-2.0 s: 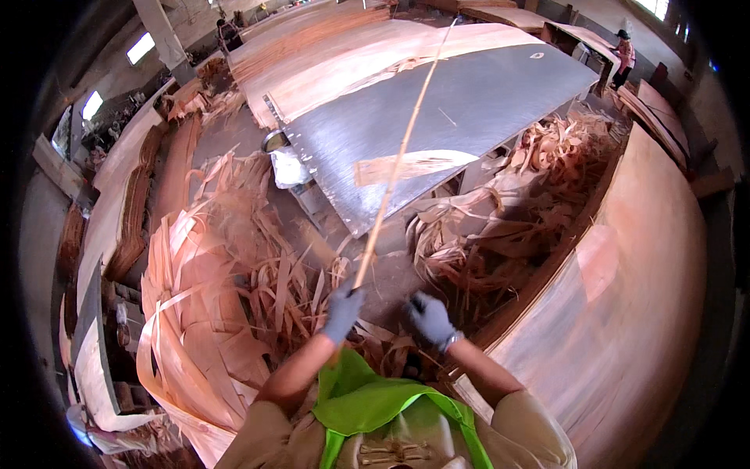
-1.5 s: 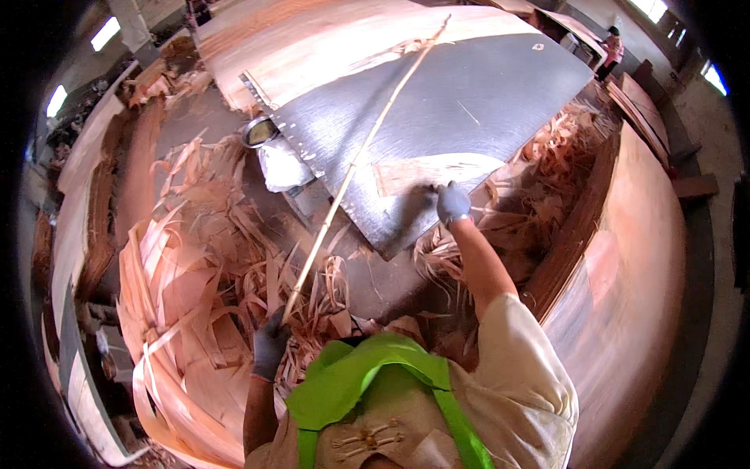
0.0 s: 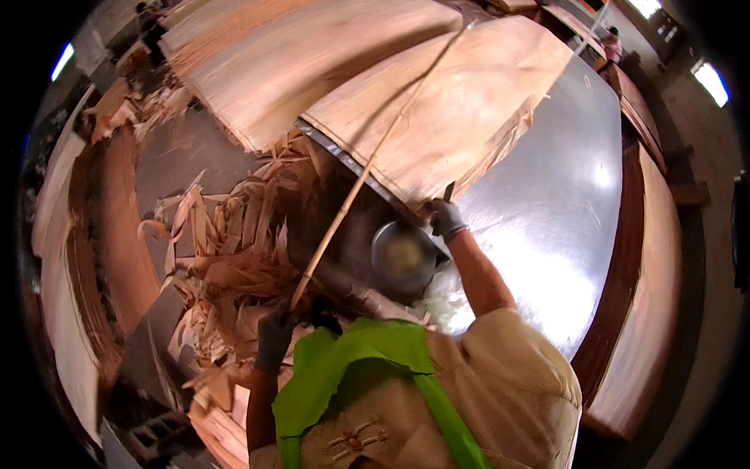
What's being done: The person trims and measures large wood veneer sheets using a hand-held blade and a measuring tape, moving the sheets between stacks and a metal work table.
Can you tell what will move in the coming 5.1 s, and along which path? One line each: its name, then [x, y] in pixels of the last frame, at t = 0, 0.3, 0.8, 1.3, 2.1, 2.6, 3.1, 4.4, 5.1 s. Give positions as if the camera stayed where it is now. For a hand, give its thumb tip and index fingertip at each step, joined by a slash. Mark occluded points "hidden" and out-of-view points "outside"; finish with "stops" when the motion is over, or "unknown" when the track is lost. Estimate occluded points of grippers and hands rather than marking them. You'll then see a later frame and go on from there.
long bamboo stick: [368, 168] [347, 138] [349, 109] [394, 68] [411, 108] hidden hidden hidden hidden
small black knife: [449, 192] [450, 188] [463, 182] [452, 72] [336, 87] [395, 143] [495, 14] [572, 252] [565, 248]
large veneer sheet with holes: [439, 111] [439, 111] [440, 111] [440, 80] [426, 57] [394, 70] [395, 61] [488, 101] [496, 110]
left hand: [293, 312]/[288, 297] [252, 285]/[253, 271] [230, 229]/[235, 223] [334, 119]/[340, 119] [336, 172]/[345, 174] [314, 152]/[322, 161] [304, 138]/[304, 145] [352, 119]/[364, 122] [381, 133]/[388, 137]
right hand: [433, 203]/[430, 204] [439, 186]/[431, 194] [449, 187]/[450, 193] [436, 78]/[440, 77] [331, 90]/[336, 92] [379, 147]/[381, 151] [460, 27]/[512, 41] [551, 248]/[550, 258] [548, 242]/[544, 250]

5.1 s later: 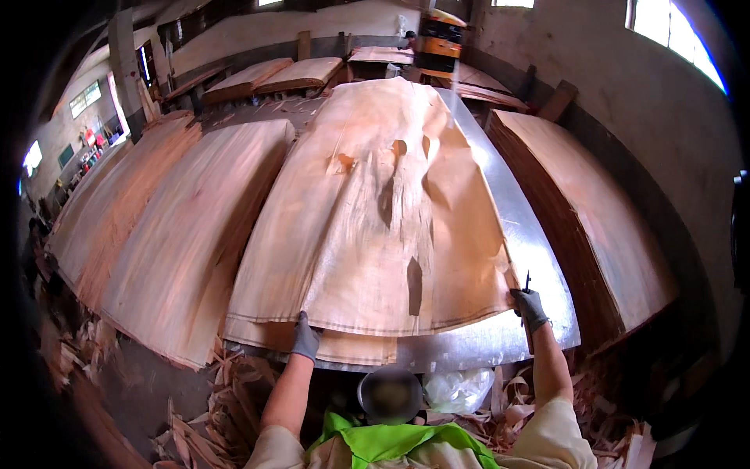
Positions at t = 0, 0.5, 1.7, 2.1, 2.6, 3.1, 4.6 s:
long bamboo stick: hidden [513, 348] [537, 277] [534, 258] [522, 270] [551, 252] [626, 246]
small black knife: [527, 281] hidden hidden hidden hidden hidden [635, 285]
large veneer sheet with holes: [381, 205] [379, 212] [413, 228] [412, 223] [418, 234] [462, 243] [465, 250]
left hand: [301, 310]/[308, 306] [322, 326]/[320, 319] [314, 328]/[314, 324] [313, 327]/[312, 322] [319, 329]/[314, 322] [501, 335]/[495, 316] [565, 372]/[555, 373]
right hand: [510, 290]/[512, 298] [516, 406]/[520, 410] [558, 377]/[558, 377] [546, 393]/[547, 398] [527, 410]/[528, 413] [562, 341]/[561, 343] [635, 285]/[636, 290]

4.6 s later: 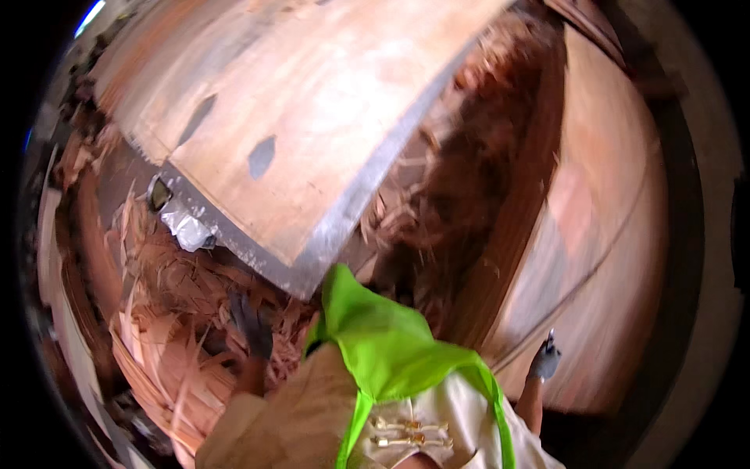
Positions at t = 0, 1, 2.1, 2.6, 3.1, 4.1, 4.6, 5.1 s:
small black knife: [551, 339] hidden hidden hidden [151, 379] hidden hidden [391, 51]
long veneer strip: hidden hidden [286, 438] outside [212, 436] [295, 257] [352, 131] [250, 198]
left hand: [264, 307]/[247, 291] [395, 380]/[386, 384] [277, 463]/[274, 456] outside outside [341, 316]/[299, 329] [246, 312]/[240, 304] [138, 313]/[133, 307]
right hand: [549, 339]/[547, 348] [261, 205]/[250, 195] [259, 216]/[246, 208] [231, 348]/[221, 344] [188, 399]/[177, 386] unknown

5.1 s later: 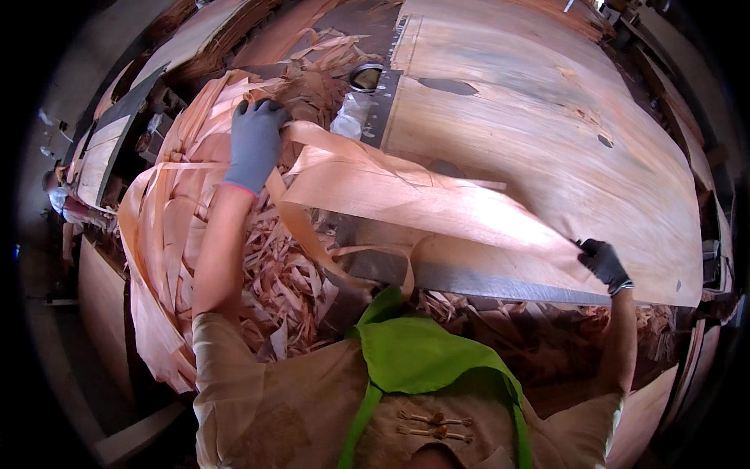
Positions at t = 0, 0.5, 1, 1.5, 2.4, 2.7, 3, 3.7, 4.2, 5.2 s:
small black knife: [578, 244] [554, 232] [517, 234] [531, 218] [552, 190] [555, 181] [555, 177] [558, 171] [548, 179] [511, 157]
long veneer strip: [422, 199] [451, 195] [438, 194] [447, 259] [454, 181] [453, 186] [452, 180] [457, 172] [450, 193] [456, 184]
left hand: [281, 128]/[284, 120] [372, 199]/[378, 169] [311, 179]/[311, 166] [246, 233]/[249, 230] [378, 164]/[372, 143] [399, 193]/[387, 171] [405, 222]/[408, 211] [392, 176]/[391, 173] [401, 209]/[403, 205] [414, 187]/[403, 170]
right hand: [583, 254]/[585, 249] [555, 242]/[563, 227] [524, 234]/[530, 221] [562, 264]/[556, 259] [550, 200]/[550, 202] [552, 192]/[552, 194] [556, 186]/[556, 191] [560, 183]/[564, 185] [552, 187]/[554, 191] [512, 170]/[509, 155]

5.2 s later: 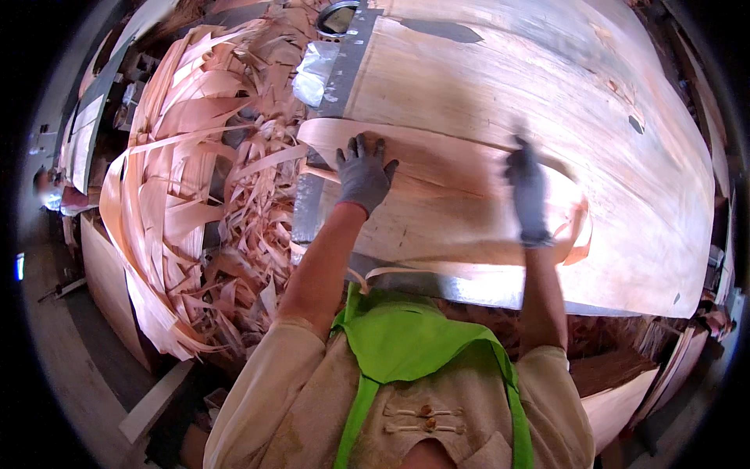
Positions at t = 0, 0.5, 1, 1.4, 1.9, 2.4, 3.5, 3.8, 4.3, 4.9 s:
small black knife: [519, 143] [436, 149] [371, 125] [442, 141] [521, 212] hidden [413, 190] [412, 183] [474, 180] [566, 195]
long veneer strip: [445, 162] [417, 155] [405, 166] [414, 161] [434, 162] [428, 164] [435, 162] [437, 159] [438, 166] [540, 184]
left hand: [390, 163]/[379, 140] [352, 149]/[342, 133] [353, 151]/[348, 132] [351, 150]/[347, 130] [354, 148]/[349, 131] [359, 149]/[348, 123] [375, 169]/[378, 151] [396, 167]/[381, 147] [391, 174]/[387, 147] [389, 172]/[385, 145]
right hand: [517, 161]/[518, 140] [441, 157]/[446, 153] [389, 127]/[390, 124] [454, 149]/[458, 148] [525, 226]/[528, 212] [363, 141]/[370, 139] [422, 199]/[425, 195] [428, 193]/[431, 190] [490, 180]/[487, 176] [569, 205]/[575, 208]

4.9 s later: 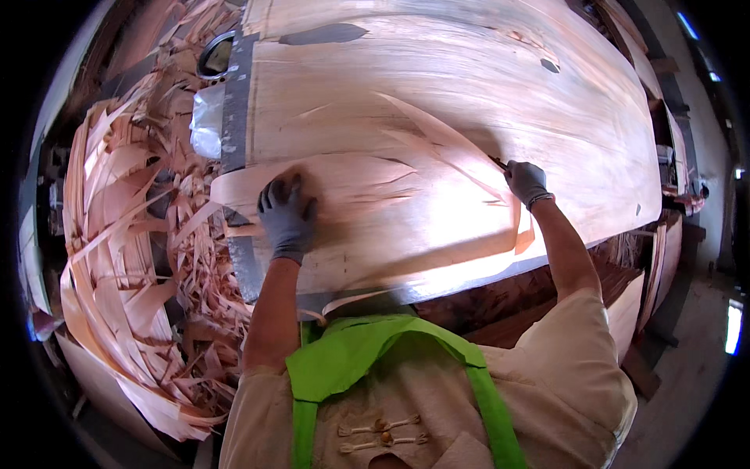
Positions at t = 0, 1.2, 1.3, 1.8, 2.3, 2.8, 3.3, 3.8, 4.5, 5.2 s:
small black knife: [498, 163] [331, 160] [335, 161] [337, 161] [338, 162] [335, 163] [528, 49] hidden [575, 73] [306, 209]
long veneer strip: [469, 158] [549, 174] stops
leaf-shaped veneer patch: [357, 178] [313, 175] [317, 175] [314, 177] [318, 175] [325, 178] [342, 177] stops
white tape strip: hidden hidden hidden hidden hidden hidden hidden hidden [581, 62] [275, 202]
left hand: [312, 201]/[298, 176] [254, 227]/[255, 211] [245, 237]/[246, 222] [248, 194]/[231, 168] [189, 190]/[183, 182] [303, 196]/[308, 188] [264, 187]/[273, 169] [208, 243]/[204, 226] unknown
right hand: [504, 172]/[511, 172] [343, 187]/[352, 172] [346, 189]/[356, 174] [346, 188]/[357, 174] [346, 188]/[356, 175] [345, 189]/[352, 176] [508, 54]/[497, 56] unknown

